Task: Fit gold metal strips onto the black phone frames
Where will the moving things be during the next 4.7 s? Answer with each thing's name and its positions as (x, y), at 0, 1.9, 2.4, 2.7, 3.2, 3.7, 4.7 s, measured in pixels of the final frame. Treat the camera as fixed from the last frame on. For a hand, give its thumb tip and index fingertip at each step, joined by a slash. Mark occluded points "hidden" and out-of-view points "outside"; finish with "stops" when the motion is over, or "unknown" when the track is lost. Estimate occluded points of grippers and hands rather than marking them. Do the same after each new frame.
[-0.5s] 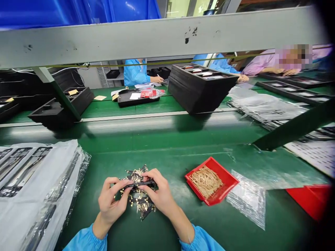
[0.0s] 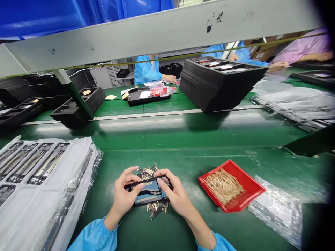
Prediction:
black phone frame: (148, 191) (151, 136) stops
black phone frame: (4, 194) outside outside (148, 242) stops
small gold metal strip: hidden hidden hidden hidden (144, 186) (150, 180) (160, 178)
left hand: (144, 182)/(137, 168) outside (146, 240)/(148, 236) (138, 172)/(141, 174) (133, 166)/(137, 169) (148, 181)/(145, 186) (149, 183)/(146, 176)
right hand: (159, 179)/(155, 178) (159, 184)/(158, 175) (156, 176)/(156, 177) (154, 178)/(152, 178) (150, 184)/(151, 186) (153, 180)/(153, 186) (161, 175)/(162, 179)

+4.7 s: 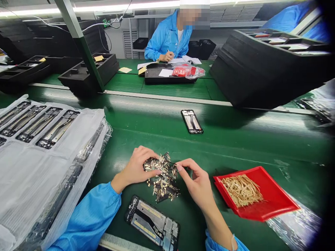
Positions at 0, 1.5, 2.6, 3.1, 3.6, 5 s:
black phone frame: (153, 223) (153, 223) (153, 226) (152, 226) (155, 232) (157, 246)
small gold metal strip: (175, 167) (176, 203) (167, 219) (166, 220) (169, 224) (170, 230)
left hand: (162, 170)/(159, 162) (173, 207)/(162, 212) (148, 232)/(155, 209) (143, 238)/(153, 205) (146, 236)/(149, 224) outside/(158, 218)
right hand: (177, 165)/(175, 169) (181, 208)/(176, 205) (170, 219)/(168, 225) (170, 220)/(168, 224) (171, 227)/(169, 222) (178, 232)/(173, 234)

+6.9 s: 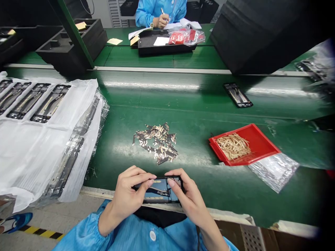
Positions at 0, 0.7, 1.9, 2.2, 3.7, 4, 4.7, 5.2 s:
black phone frame: (158, 190) (156, 182) (219, 84) stops
black phone frame: (51, 103) (51, 103) (50, 104) (45, 102) (162, 178) stops
small gold metal strip: hidden hidden hidden hidden (155, 133) (167, 133) (202, 133) (178, 160)
left hand: (150, 179)/(157, 179) (144, 179)/(166, 179) (56, 107)/(46, 107) (39, 90)/(36, 95) unknown
right hand: (169, 179)/(165, 177) (168, 182)/(164, 182) (181, 117)/(182, 113) (182, 118)/(179, 118) (156, 134)/(156, 136) (156, 137)/(157, 135) (215, 146)/(209, 143) (192, 167)/(185, 160)

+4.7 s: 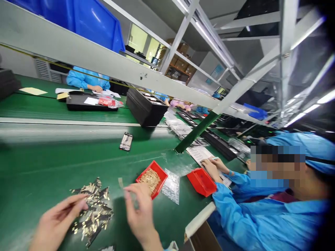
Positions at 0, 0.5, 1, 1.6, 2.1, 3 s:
small gold metal strip: (121, 183) (106, 224) (110, 226) (105, 226) (105, 222) (100, 249)
left hand: (85, 206)/(87, 201) (109, 227)/(108, 235) (110, 232)/(111, 232) (105, 229)/(111, 208) (98, 210)/(107, 205) (93, 203)/(99, 209)
right hand: (130, 193)/(126, 191) (120, 224)/(112, 219) (136, 202)/(132, 201) (112, 225)/(107, 226) (111, 223)/(108, 227) (101, 245)/outside

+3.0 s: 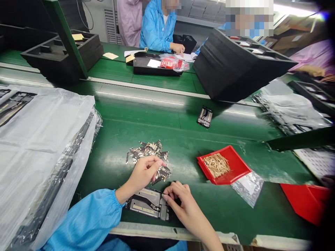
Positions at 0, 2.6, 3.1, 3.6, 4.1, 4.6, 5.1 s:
black phone frame: (149, 204) (151, 158) (154, 157) (155, 161) (159, 155) stops
right hand: (164, 193)/(165, 200) (164, 157)/(162, 153) (163, 156)/(164, 153) (170, 156)/(166, 156) (171, 155)/(168, 157) (171, 154)/(170, 155) (169, 156)/(167, 149)

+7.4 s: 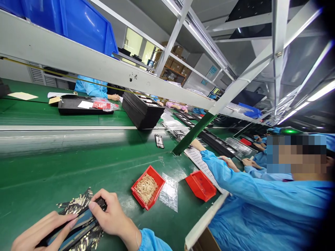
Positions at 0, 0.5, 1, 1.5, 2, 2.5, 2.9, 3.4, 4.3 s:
black phone frame: (73, 229) (73, 229) (94, 182) (109, 149) stops
right hand: (89, 206)/(90, 207) (89, 206)/(90, 207) (113, 171)/(111, 183) (104, 163)/(110, 158) unknown

